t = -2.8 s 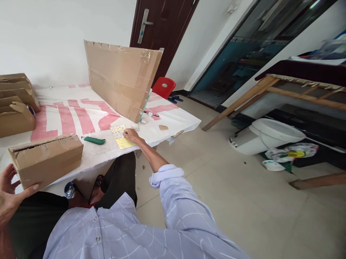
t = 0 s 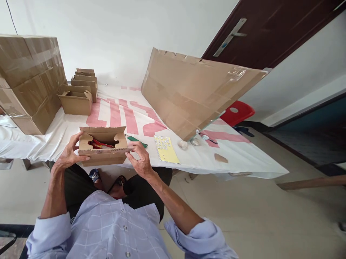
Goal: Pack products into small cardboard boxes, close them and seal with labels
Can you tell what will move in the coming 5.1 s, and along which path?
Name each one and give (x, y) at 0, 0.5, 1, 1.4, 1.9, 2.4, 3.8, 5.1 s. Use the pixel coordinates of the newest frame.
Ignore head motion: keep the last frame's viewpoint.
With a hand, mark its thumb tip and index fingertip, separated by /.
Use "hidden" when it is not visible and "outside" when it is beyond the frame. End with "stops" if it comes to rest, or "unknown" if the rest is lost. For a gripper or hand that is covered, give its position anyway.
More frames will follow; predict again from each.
small cardboard box: (103, 146) (103, 146) (104, 148) (103, 147) (105, 146) (105, 145) (109, 146) (110, 143)
red snack packet: (101, 144) (101, 144) (101, 144) (101, 144) (101, 144) (101, 144) (109, 131) (105, 104)
right hand: (127, 152)/(126, 152) (132, 162)/(124, 158) (126, 169)/(125, 156) (125, 151)/(120, 151) (114, 146)/(114, 147) (123, 141)/(125, 144) (121, 123)/(118, 127) (119, 104)/(115, 102)

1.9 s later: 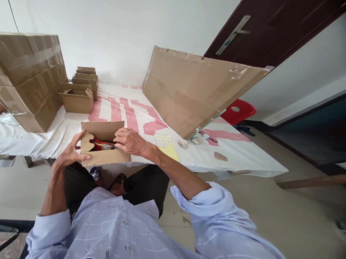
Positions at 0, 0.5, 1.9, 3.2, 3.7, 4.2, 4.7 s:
red snack packet: (103, 145) (103, 145) (110, 128) (107, 102) (104, 112) (105, 117) (103, 108)
left hand: (91, 156)/(86, 130) (92, 155)/(86, 129) (96, 149)/(89, 125) (88, 96)/(89, 109) (89, 105)/(88, 116) (91, 111)/(91, 121) unknown
right hand: (115, 144)/(115, 144) (124, 139)/(126, 142) (122, 120)/(119, 124) (120, 102)/(116, 100) (110, 108)/(112, 110) (112, 114)/(113, 114) (112, 105)/(113, 106)

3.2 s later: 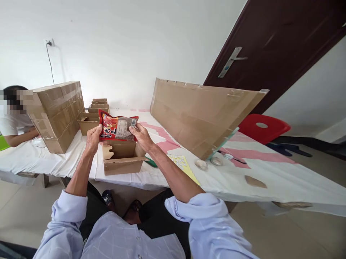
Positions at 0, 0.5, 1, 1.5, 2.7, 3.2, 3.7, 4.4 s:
small cardboard box: (124, 157) (124, 157) (124, 157) (124, 157) (125, 156) (128, 155) (127, 153) (96, 143)
red snack packet: (118, 127) (117, 135) (118, 138) (116, 131) (92, 127) (96, 138) (95, 133) (102, 127)
left hand: (104, 122)/(104, 132) (104, 129)/(103, 138) (106, 134)/(106, 142) unknown
right hand: (129, 126)/(126, 124) (122, 131)/(124, 132) (123, 136)/(125, 135) (123, 128)/(124, 128) (135, 140)/(137, 136) (139, 142)/(143, 149) (139, 141)/(142, 147) (105, 127)/(109, 133)

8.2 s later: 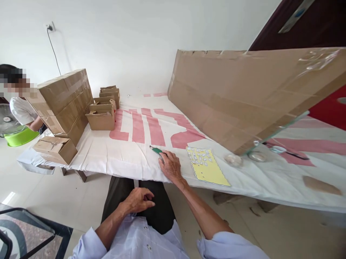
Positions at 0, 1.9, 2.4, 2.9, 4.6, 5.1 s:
small taped cardboard box: (56, 150) (56, 150) hidden hidden (77, 152) (119, 154)

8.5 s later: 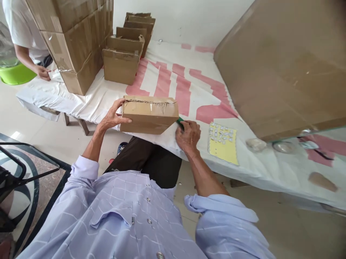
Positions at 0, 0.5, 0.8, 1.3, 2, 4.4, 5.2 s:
small taped cardboard box: (149, 114) (153, 115) (154, 116) (152, 116) (155, 115) (140, 112) (139, 111)
left hand: (130, 123)/(129, 101) (131, 125)/(130, 101) (131, 124)/(131, 100) (131, 123)/(131, 100) (134, 124)/(132, 101) (116, 142)/(114, 143) (131, 106)/(121, 97)
right hand: (178, 129)/(177, 123) (180, 131)/(179, 124) (181, 131)/(180, 124) (179, 131)/(178, 124) (179, 133)/(179, 126) (175, 124)/(174, 118) (176, 121)/(173, 116)

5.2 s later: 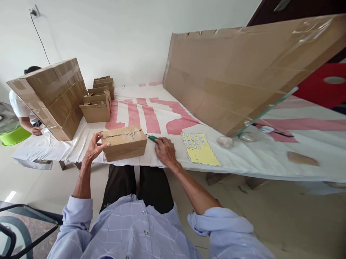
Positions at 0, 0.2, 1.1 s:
left hand: (109, 144)/(101, 139) (110, 145)/(102, 139) (112, 154)/(110, 142)
right hand: (156, 145)/(153, 141) (149, 137)/(145, 136) (144, 144)/(144, 140)

